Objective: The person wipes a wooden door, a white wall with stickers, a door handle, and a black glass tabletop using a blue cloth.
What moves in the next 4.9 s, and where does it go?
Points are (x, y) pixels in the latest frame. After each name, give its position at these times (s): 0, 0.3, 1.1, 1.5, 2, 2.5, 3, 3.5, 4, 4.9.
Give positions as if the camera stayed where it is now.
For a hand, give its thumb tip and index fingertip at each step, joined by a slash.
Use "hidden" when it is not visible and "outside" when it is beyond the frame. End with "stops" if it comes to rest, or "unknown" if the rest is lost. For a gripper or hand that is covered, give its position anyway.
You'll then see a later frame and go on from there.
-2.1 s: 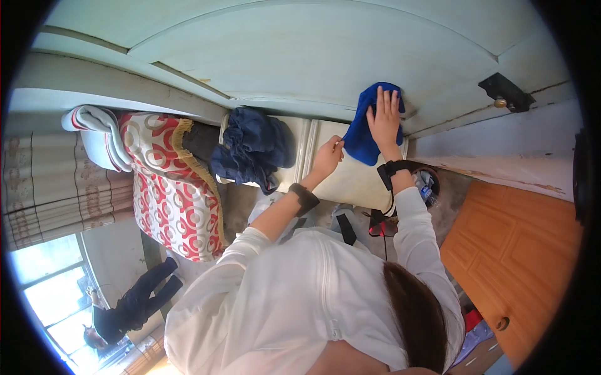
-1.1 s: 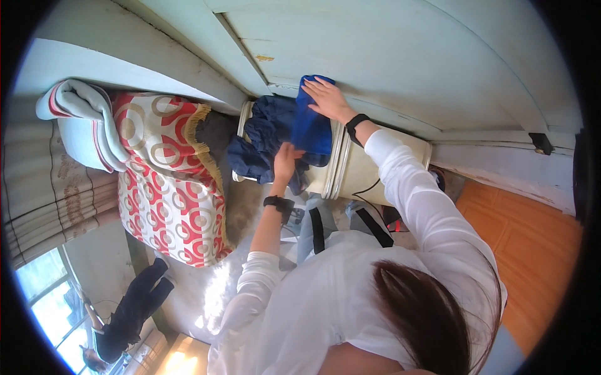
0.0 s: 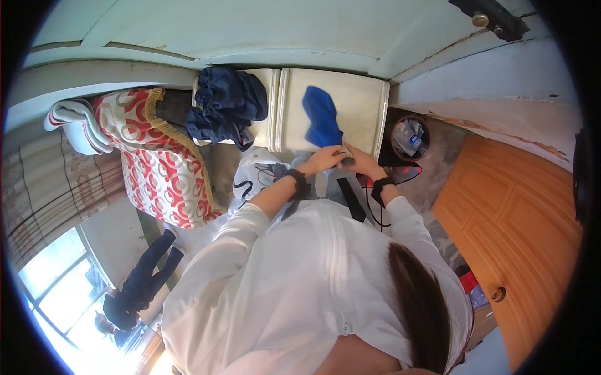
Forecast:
blue cleaning cloth: (322, 120) (339, 139) (322, 154) (326, 108) (322, 144) (325, 94) (307, 126) (315, 161) (380, 79) (367, 137)
left hand: (343, 155)/(341, 158) (341, 141)/(335, 134) (302, 173)/(301, 169) (307, 92)/(300, 90) (298, 170)/(295, 168) (311, 73)/(307, 70) (287, 158)/(287, 159) (292, 160)/(289, 161) (342, 98)/(341, 96) (344, 126)/(342, 123)
right hand: (345, 170)/(346, 143) (354, 141)/(356, 135) (365, 171)/(365, 171) (381, 94)/(379, 90) (362, 173)/(362, 171) (392, 97)/(393, 93) (345, 159)/(346, 157) (347, 156)/(348, 151) (425, 111)/(423, 104) (419, 147)/(418, 139)

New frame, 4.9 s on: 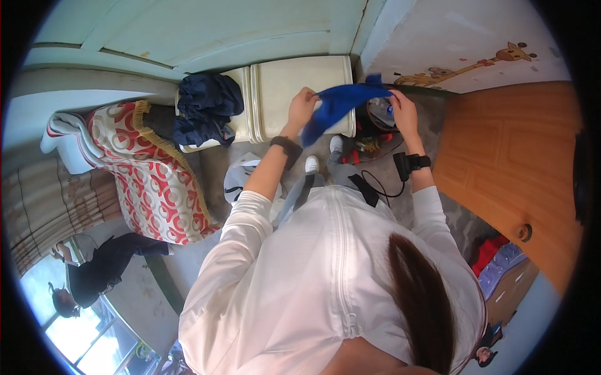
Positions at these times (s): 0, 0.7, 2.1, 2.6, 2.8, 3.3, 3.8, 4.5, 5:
blue cleaning cloth: (340, 104) (339, 174) (418, 163) (470, 123) (481, 103) (487, 20) (492, 35) (493, 38) (497, 36)
left hand: (317, 99)/(315, 98) (304, 176)/(303, 176) (414, 166)/(418, 154) (446, 127)/(441, 122) (457, 121)/(453, 112) (466, 86)/(459, 71) (468, 98)/(457, 76) (470, 95)/(461, 80) (476, 90)/(468, 77)
right hand: (392, 100)/(389, 95) (362, 171)/(362, 172) (439, 187)/(440, 181) (503, 132)/(506, 125) (507, 99)/(516, 90) unknown

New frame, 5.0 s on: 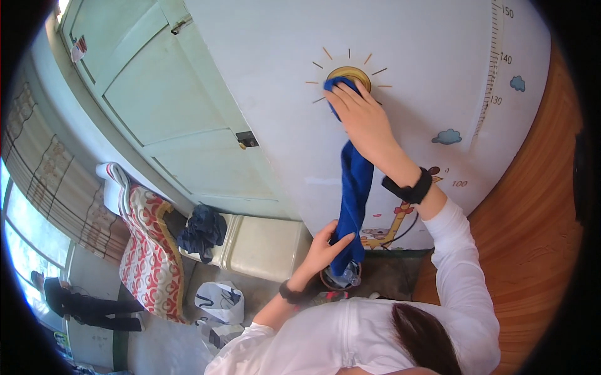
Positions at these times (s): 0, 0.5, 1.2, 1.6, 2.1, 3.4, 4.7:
blue cleaning cloth: (355, 176) (332, 146) (339, 96) (340, 102) (342, 119) (419, 172) (365, 266)
left hand: (352, 238)/(350, 228) (316, 163)/(308, 154) (333, 117)/(332, 108) (339, 118)/(335, 108) (338, 122)/(333, 116) (403, 207)/(409, 188) (335, 285)/(342, 275)
right hand: (343, 114)/(333, 96) (354, 119)/(343, 100) (353, 109)/(347, 81) (348, 104)/(341, 75) (350, 118)/(344, 89) (432, 172)/(431, 147) (392, 256)/(384, 241)

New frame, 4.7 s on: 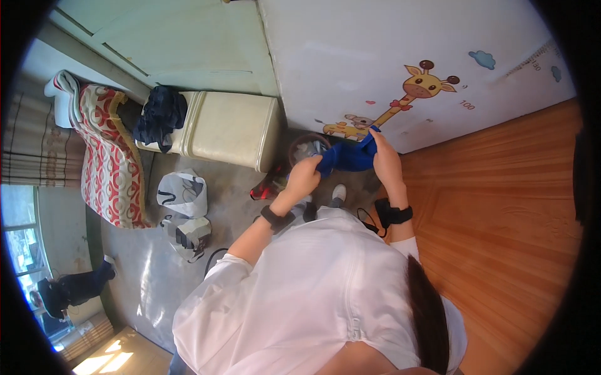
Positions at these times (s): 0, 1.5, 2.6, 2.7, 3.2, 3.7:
blue cleaning cloth: (349, 156) (246, 213) (189, 142) (193, 129) (222, 143) (205, 108)
left hand: (315, 172)/(323, 162) (253, 217)/(255, 207) (184, 144)/(187, 137) (183, 132)/(185, 124) (215, 172)/(218, 168) (191, 112)/(192, 110)
right hand: (380, 151)/(373, 132) (225, 210)/(221, 206) (182, 129)/(182, 121) (196, 126)/(197, 111) (239, 160)/(244, 153) (225, 95)/(232, 90)

